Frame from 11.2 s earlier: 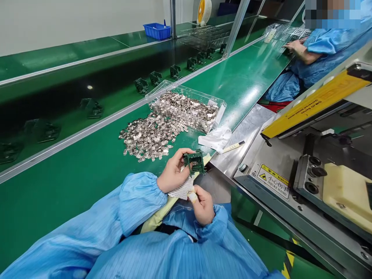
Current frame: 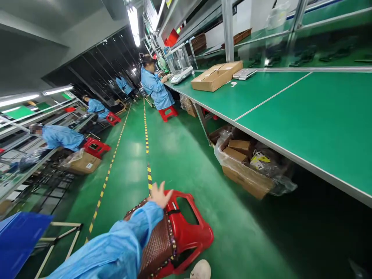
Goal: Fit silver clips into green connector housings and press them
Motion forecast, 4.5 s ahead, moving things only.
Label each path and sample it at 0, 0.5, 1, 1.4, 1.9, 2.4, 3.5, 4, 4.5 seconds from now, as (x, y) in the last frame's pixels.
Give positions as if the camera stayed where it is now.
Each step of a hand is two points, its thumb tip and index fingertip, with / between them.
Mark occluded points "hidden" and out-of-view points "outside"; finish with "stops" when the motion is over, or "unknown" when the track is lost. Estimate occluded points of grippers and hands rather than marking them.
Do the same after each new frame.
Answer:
red stool with brown woven cushion: (169, 236) (175, 218) (246, 252) outside outside hidden hidden hidden hidden
left hand: (180, 189)/(175, 179) (187, 201)/(171, 194) (282, 216)/(266, 189) outside outside outside outside unknown

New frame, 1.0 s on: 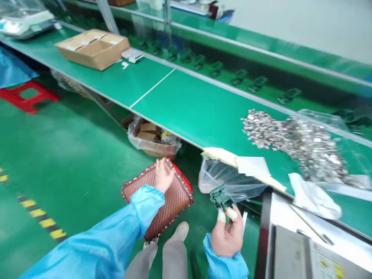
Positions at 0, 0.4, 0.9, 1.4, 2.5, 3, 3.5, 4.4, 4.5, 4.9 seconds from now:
green connector housing: (221, 198) (264, 192) (287, 170) (300, 141) (228, 132) (228, 132) (228, 132) (277, 111) (322, 100) (327, 109)
red stool with brown woven cushion: (158, 198) (192, 187) (192, 187) hidden hidden hidden hidden hidden hidden hidden
left hand: (174, 167)/(167, 156) (217, 125)/(218, 117) (212, 123)/(211, 118) (209, 128)/(215, 123) (207, 134)/(221, 128) unknown
right hand: (221, 212)/(223, 210) (284, 209)/(283, 207) (317, 184)/(321, 180) (329, 148)/(329, 146) unknown

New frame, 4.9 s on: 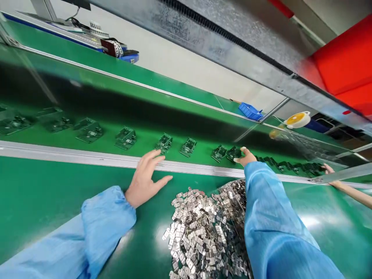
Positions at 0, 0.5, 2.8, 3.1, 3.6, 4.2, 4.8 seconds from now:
green connector housing: (219, 153) (209, 152) hidden hidden hidden hidden hidden
left hand: (168, 174)/(164, 157) (185, 155)/(188, 137) unknown
right hand: (233, 155)/(238, 149) (208, 157)/(209, 142) unknown

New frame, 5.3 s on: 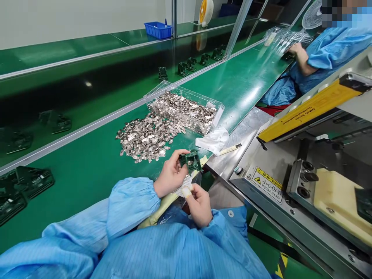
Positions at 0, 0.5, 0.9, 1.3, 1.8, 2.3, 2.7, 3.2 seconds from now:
green connector housing: (365, 203) (365, 203) (365, 203) (365, 203) (365, 203) (365, 203) (365, 203) outside
green connector housing: (191, 161) (193, 164) (194, 163) (173, 163) (178, 171) (180, 174) (232, 227) outside
left hand: (190, 167)/(189, 154) (188, 167)/(193, 155) (189, 167)/(192, 155) (174, 165)/(170, 154) (174, 174)/(173, 161) (175, 178)/(177, 166) (220, 222)/(228, 196) outside
right hand: (184, 190)/(183, 195) (186, 198)/(185, 199) unknown

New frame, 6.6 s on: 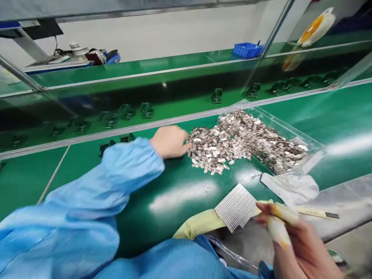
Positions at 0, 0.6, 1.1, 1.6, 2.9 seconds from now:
green connector housing: hidden (168, 168) (194, 178) (232, 192) (240, 217)
left hand: (189, 142)/(180, 139) (165, 186)/(156, 154) unknown

